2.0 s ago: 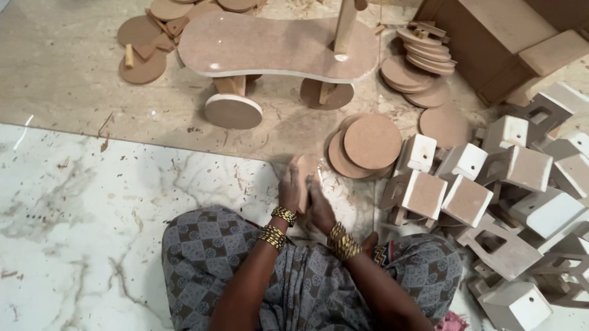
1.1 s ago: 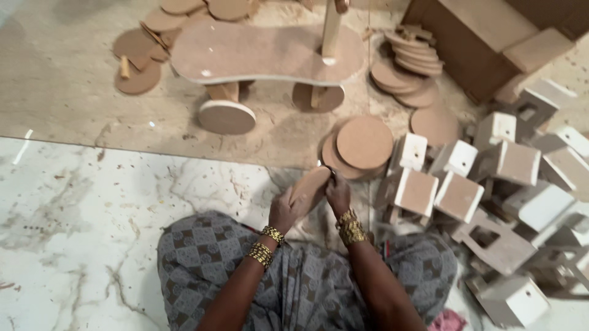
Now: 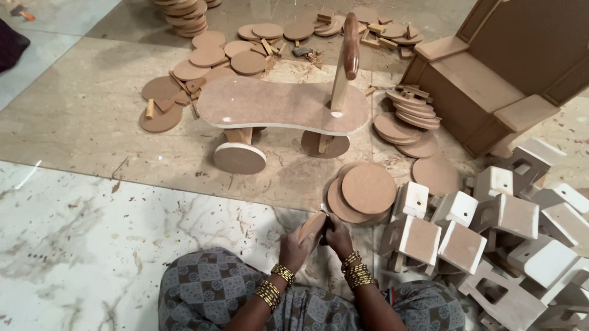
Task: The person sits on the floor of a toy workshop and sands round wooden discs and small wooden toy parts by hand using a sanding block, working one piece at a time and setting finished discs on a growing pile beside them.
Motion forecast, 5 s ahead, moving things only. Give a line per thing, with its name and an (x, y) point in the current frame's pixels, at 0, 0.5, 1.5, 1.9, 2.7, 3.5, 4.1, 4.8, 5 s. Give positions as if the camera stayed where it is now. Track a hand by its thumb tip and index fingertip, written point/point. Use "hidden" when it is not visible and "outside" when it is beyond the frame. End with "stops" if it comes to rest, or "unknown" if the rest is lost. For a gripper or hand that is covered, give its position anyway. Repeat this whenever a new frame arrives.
dark sandpaper piece: (325, 226) (325, 218) (306, 209) (305, 203) (290, 223) (315, 205) (320, 195) (364, 219) (362, 215)
round wooden disc: (312, 229) (315, 225) (309, 219) (320, 230) (298, 209) (328, 200) (332, 223) (347, 194) (371, 185)
left hand: (311, 234)/(304, 225) (316, 231)/(312, 220) (288, 204)/(295, 208) (291, 210)/(298, 208) (266, 194)/(274, 192) (313, 219)/(315, 208) (312, 238)/(314, 216) (319, 224)/(318, 218) (335, 222)/(332, 215)
right hand: (328, 226)/(323, 210) (328, 228)/(321, 211) (311, 237)/(308, 214) (309, 225)/(306, 204) (301, 239)/(296, 215) (335, 217)/(323, 202) (325, 216)/(318, 196) (359, 217)/(360, 206) (368, 216)/(374, 206)

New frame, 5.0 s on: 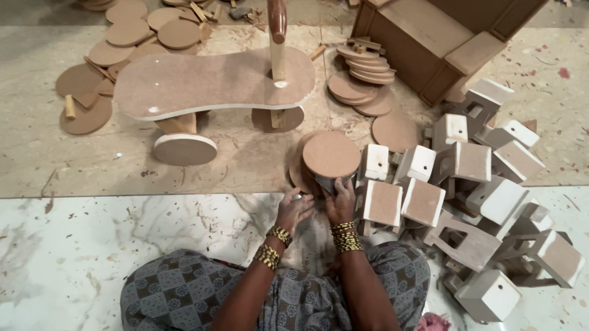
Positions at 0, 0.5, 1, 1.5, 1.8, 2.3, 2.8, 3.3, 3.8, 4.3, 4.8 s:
dark sandpaper piece: (329, 184) (332, 188) (305, 187) (263, 203) (265, 201) hidden hidden hidden (291, 192) stops
round wooden disc: (310, 172) (310, 167) (266, 183) (268, 213) (275, 212) (289, 207) (292, 198) (286, 209) (286, 215) stops
left hand: (304, 195)/(301, 188) (303, 174)/(301, 175) (247, 183)/(244, 182) (252, 197)/(258, 191) (258, 194)/(261, 188) (295, 212)/(286, 192) (292, 212)/(285, 194) (289, 217)/(288, 208) (292, 220)/(287, 213) (294, 220)/(289, 210) (291, 218)/(290, 205)
right hand: (335, 184)/(339, 173) (335, 188)/(337, 184) (314, 187)/(311, 187) (268, 228)/(267, 202) (274, 222)/(272, 196) (297, 196)/(294, 183) (294, 193)/(291, 177) (287, 195)/(276, 193) (293, 192)/(283, 194) (297, 188)/(286, 191) (296, 187)/(285, 188)

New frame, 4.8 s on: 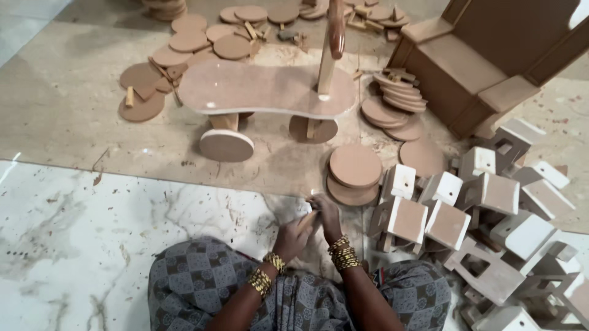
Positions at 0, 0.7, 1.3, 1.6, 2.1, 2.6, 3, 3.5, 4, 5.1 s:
dark sandpaper piece: (314, 203) (306, 210) (286, 211) (323, 199) (284, 206) (327, 221) (332, 212) (317, 220) (335, 190) (375, 197)
round wooden disc: (306, 222) (293, 214) (289, 201) (299, 207) (310, 195) (314, 188) (343, 176) (321, 177) stops
left hand: (310, 227)/(311, 214) (278, 201)/(280, 195) (262, 191)/(270, 189) (271, 195)/(257, 191) (286, 209)/(287, 203) (288, 201)/(290, 195) (328, 203)/(323, 189) (312, 206)/(313, 205) (332, 192)/(334, 189) (370, 191)/(365, 175)
right hand: (319, 197)/(308, 197) (296, 216)/(304, 202) (282, 236)/(292, 209) (314, 206)/(317, 193) (296, 217)/(289, 202) (333, 203)/(328, 202) (339, 205)/(340, 195) (321, 216)/(319, 211) (344, 192)/(351, 183) (416, 171)/(419, 172)

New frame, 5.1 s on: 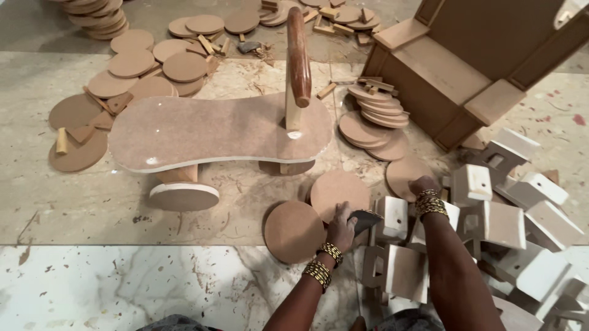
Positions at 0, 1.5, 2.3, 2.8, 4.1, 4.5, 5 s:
dark sandpaper piece: (363, 222) (290, 241) (250, 263) (280, 255) (274, 253) (300, 243) (294, 258)
round wooden disc: (294, 232) hidden (314, 202) (336, 202) stops
round wooden disc: (410, 178) (300, 232) (248, 262) (270, 264) (275, 257) (281, 269) (277, 263)
left hand: (357, 215)/(350, 198) (279, 238)/(283, 235) (240, 260)/(240, 270) (264, 253)/(263, 256) (282, 256)/(270, 240) (276, 265)/(264, 249) (280, 264)/(271, 262)
right hand: (403, 186)/(406, 186) (327, 232)/(328, 231) (322, 215)/(319, 216) (285, 256)/(286, 251) (285, 258)/(279, 234) (305, 244)/(295, 220) (287, 249)/(280, 233)

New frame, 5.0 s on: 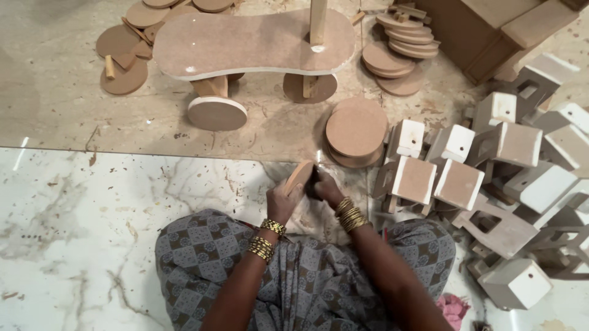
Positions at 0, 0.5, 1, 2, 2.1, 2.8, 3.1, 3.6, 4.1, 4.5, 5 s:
dark sandpaper piece: (314, 182) (293, 182) (309, 172) (316, 181) (320, 168) (306, 170) (316, 176) (304, 181) hidden hidden hidden
left hand: (301, 185)/(293, 184) (303, 182)/(296, 183) (302, 187)/(299, 187) (304, 183)/(298, 176) (304, 184)/(298, 182) (306, 180)/(303, 172) (304, 175)/(300, 161) (293, 162)/(290, 157) (281, 158)/(288, 160) (288, 161)/(295, 170) (306, 184)/(302, 178)
right hand: (307, 174)/(302, 160) (306, 186)/(291, 163) (310, 177)/(307, 158) (316, 177)/(307, 157) (320, 173)/(314, 153) (315, 176)/(307, 158) (316, 172)/(310, 157) (302, 197)/(301, 181) (297, 190)/(295, 174) (295, 188)/(300, 159) (305, 178)/(296, 165)

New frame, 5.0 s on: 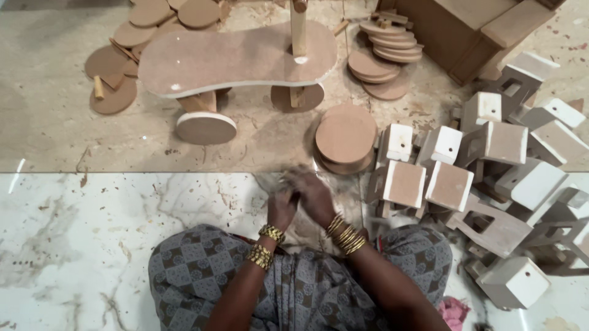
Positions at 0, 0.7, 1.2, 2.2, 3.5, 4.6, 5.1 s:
dark sandpaper piece: hidden (320, 181) (309, 181) (284, 194) (344, 156) (331, 160) (345, 137)
round wooden disc: (293, 190) (288, 183) (287, 194) (288, 190) (352, 146) stops
left hand: (300, 192)/(296, 187) (273, 180)/(263, 173) (275, 181)/(274, 168) (268, 174)/(274, 169) (325, 156)/(331, 158) (324, 169)/(323, 168) (352, 145)/(346, 146)
right hand: (298, 187)/(289, 175) (311, 174)/(311, 165) (301, 190)/(304, 176) (287, 208)/(285, 186) (349, 157)/(346, 148) (340, 157)/(338, 152) (372, 113)/(378, 108)

